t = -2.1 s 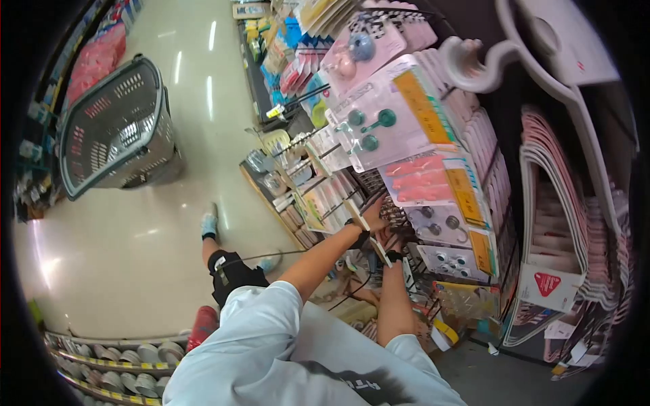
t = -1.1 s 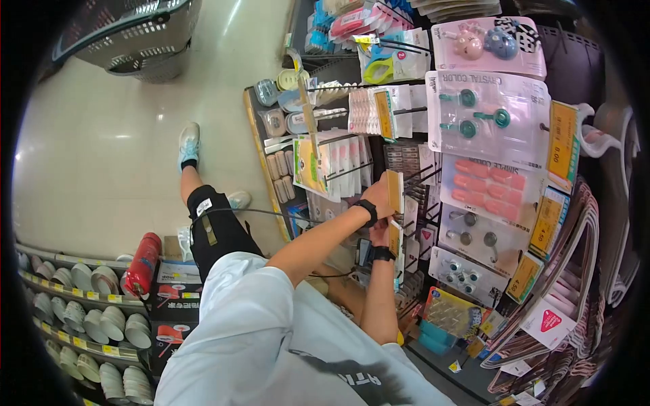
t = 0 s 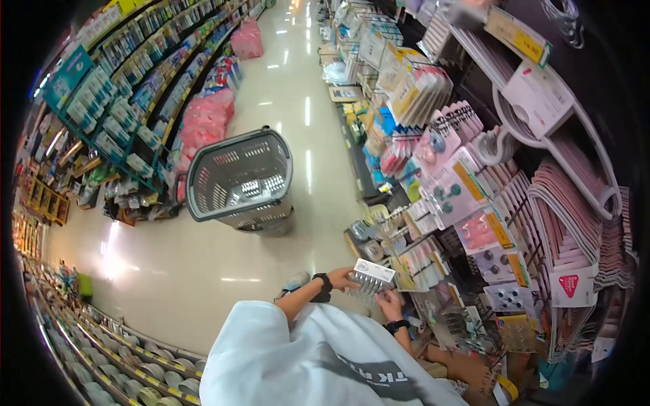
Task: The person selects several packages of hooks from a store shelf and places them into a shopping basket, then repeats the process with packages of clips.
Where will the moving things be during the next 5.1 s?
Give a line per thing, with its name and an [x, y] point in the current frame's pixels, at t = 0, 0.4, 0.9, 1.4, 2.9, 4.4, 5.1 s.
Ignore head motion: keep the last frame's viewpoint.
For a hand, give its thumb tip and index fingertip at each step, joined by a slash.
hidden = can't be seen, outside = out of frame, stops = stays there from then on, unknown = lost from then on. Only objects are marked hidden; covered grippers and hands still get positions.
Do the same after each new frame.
carded pack of metal clips: [370, 281] [303, 239] [246, 186] hidden hidden hidden hidden
carded pack of metal clips: hidden hidden hidden hidden [448, 254] [252, 197] hidden
left hand: [360, 286]/[360, 272] [293, 247]/[293, 240] [231, 203]/[237, 203] [279, 239]/[283, 242] [429, 271]/[424, 259] [240, 212]/[241, 207] [327, 249]/[332, 248]
right hand: [377, 297]/[383, 288] [318, 251]/[323, 241] [278, 211]/[280, 208] [339, 277]/[337, 277] [446, 262]/[449, 257] [275, 203]/[275, 200] [376, 276]/[375, 275]

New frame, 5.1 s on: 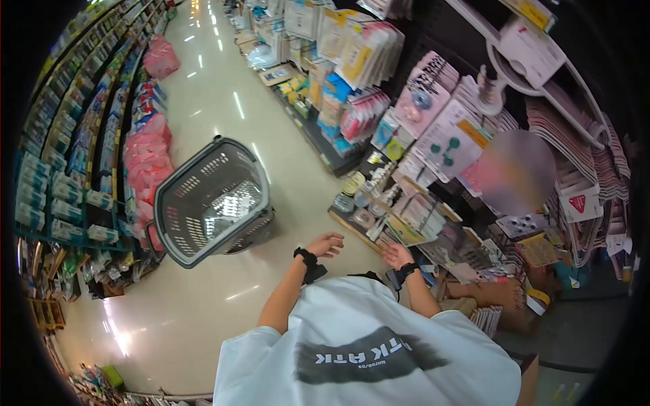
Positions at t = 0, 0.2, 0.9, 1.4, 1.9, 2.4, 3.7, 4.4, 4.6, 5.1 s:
carded pack of metal clips: hidden hidden hidden [447, 190] [454, 198] [443, 213] [259, 203] hidden hidden hidden
left hand: [339, 241]/[342, 238] [393, 238]/[392, 234] [430, 236]/[426, 234] [433, 238]/[428, 236] [442, 235]/[435, 228] [440, 230]/[425, 210] [256, 219]/[256, 219] [301, 218]/[305, 218] [388, 222]/[389, 224] [438, 238]/[435, 239]
right hand: [390, 245]/[388, 244] [438, 236]/[436, 233] [453, 202]/[453, 195] [450, 198]/[450, 197] [456, 206]/[457, 201] [445, 225]/[444, 217] [285, 206]/[285, 203] [370, 227]/[367, 227] [435, 234]/[430, 233] [475, 210]/[470, 206]

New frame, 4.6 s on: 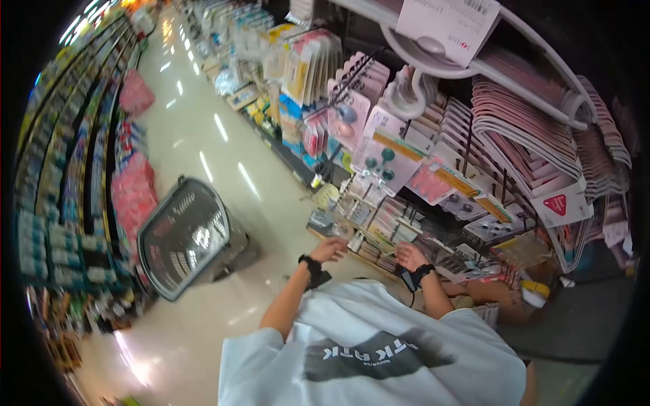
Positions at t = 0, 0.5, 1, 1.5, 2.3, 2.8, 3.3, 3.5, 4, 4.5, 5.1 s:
carded pack of metal clips: hidden hidden [432, 205] [431, 208] [418, 246] [366, 274] [286, 269] [241, 262] hidden hidden hidden
left hand: [342, 244]/[345, 244] [400, 253]/[399, 253] [414, 254]/[411, 251] [430, 256]/[422, 245] [416, 256]/[406, 241] [350, 278]/[349, 271] [270, 276]/[269, 272] [227, 272]/[228, 267] [203, 276]/[205, 271] [265, 261]/[269, 257] [368, 262]/[368, 259]
right hand: [403, 245]/[398, 245] [449, 212]/[443, 208] [439, 215]/[438, 216] [438, 219]/[436, 215] [424, 259]/[428, 244] [383, 281]/[380, 271] [307, 277]/[305, 266] [263, 265]/[261, 255] [249, 264]/[248, 261] [332, 256]/[332, 255] [420, 216]/[425, 208]

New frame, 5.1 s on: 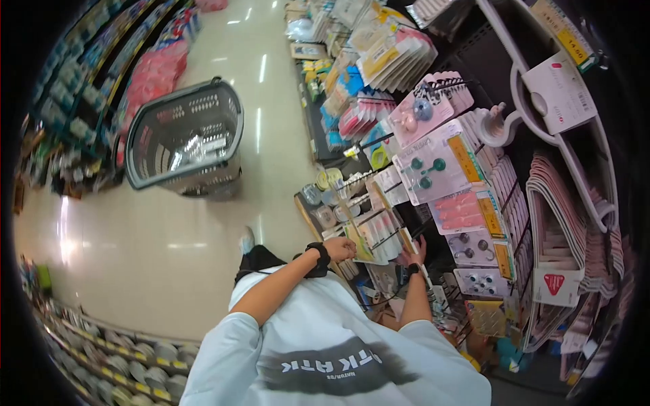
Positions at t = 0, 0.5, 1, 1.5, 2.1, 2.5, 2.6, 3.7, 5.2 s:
carded pack of metal clips: hidden hidden [423, 209] [408, 230] [394, 243] [390, 243] [390, 241] [261, 195] [204, 167]
left hand: [354, 254]/[353, 252] [383, 256]/[382, 238] [398, 249]/[392, 226] [400, 246]/[394, 219] [387, 242]/[383, 233] [382, 243]/[383, 236] [380, 239]/[383, 233] [245, 207]/[246, 197] [194, 195]/[191, 177]
right hand: [414, 241]/[419, 237] [421, 233]/[429, 229] [422, 224]/[427, 220] [406, 243]/[413, 232] [388, 264]/[392, 254] [390, 256]/[395, 250] [388, 254]/[393, 248] [280, 220]/[282, 209] [201, 190]/[216, 159]

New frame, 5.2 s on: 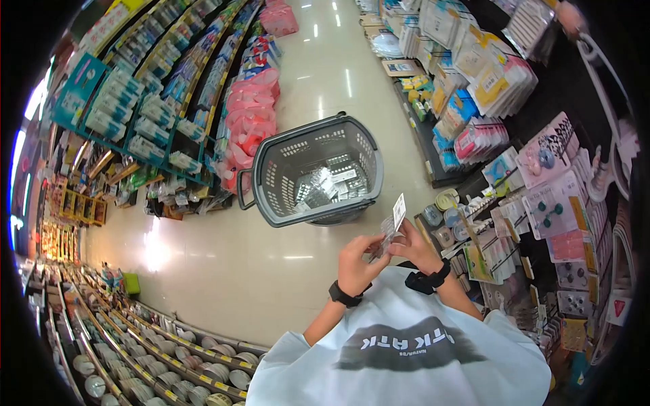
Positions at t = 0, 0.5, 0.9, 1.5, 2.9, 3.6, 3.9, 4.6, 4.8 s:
carded pack of metal clips: [391, 226] [455, 221] [419, 202] [343, 183] [323, 182] [324, 187] [329, 186] hidden hidden
left hand: [386, 253]/[382, 237] [442, 247]/[444, 230] [399, 224]/[406, 210] [325, 205]/[333, 189] [312, 191]/[315, 178] [320, 192]/[321, 196] [330, 203]/[330, 197] [419, 293]/[422, 286] [431, 315]/[433, 309]
right hand: [392, 247]/[394, 214] [451, 241]/[454, 216] [410, 224]/[426, 197] [333, 204]/[356, 184] [318, 200]/[337, 193] [343, 234]/[345, 231] [379, 261]/[378, 263] [417, 314]/[413, 308] [423, 331]/[421, 321]

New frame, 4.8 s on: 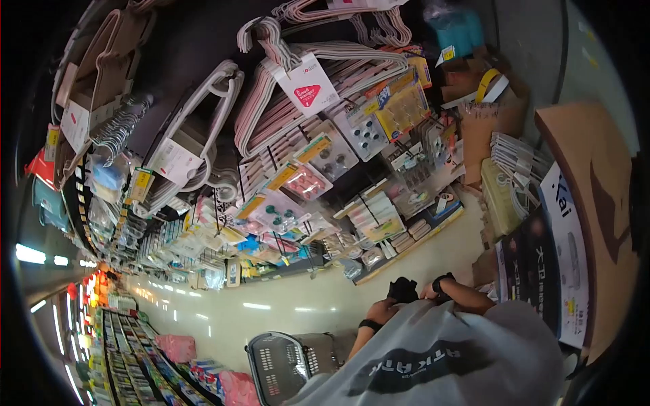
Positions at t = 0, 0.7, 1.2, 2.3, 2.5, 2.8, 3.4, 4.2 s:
carded pack of large metal clips: hidden hidden hidden [432, 211] [424, 235] [402, 287] [387, 323] [324, 352]
left hand: [396, 307]/[395, 302] [426, 271]/[425, 265] [412, 191]/[392, 181] [419, 214]/[418, 212] [411, 240]/[412, 239] [385, 296]/[387, 293] [389, 336]/[375, 336] [323, 365]/[321, 361]
right hand: [428, 300]/[421, 301] [444, 267]/[442, 270] [440, 186]/[438, 180] [448, 219]/[446, 212] [440, 239]/[435, 230] [413, 281]/[403, 270] [404, 315]/[394, 309] [330, 344]/[322, 335]

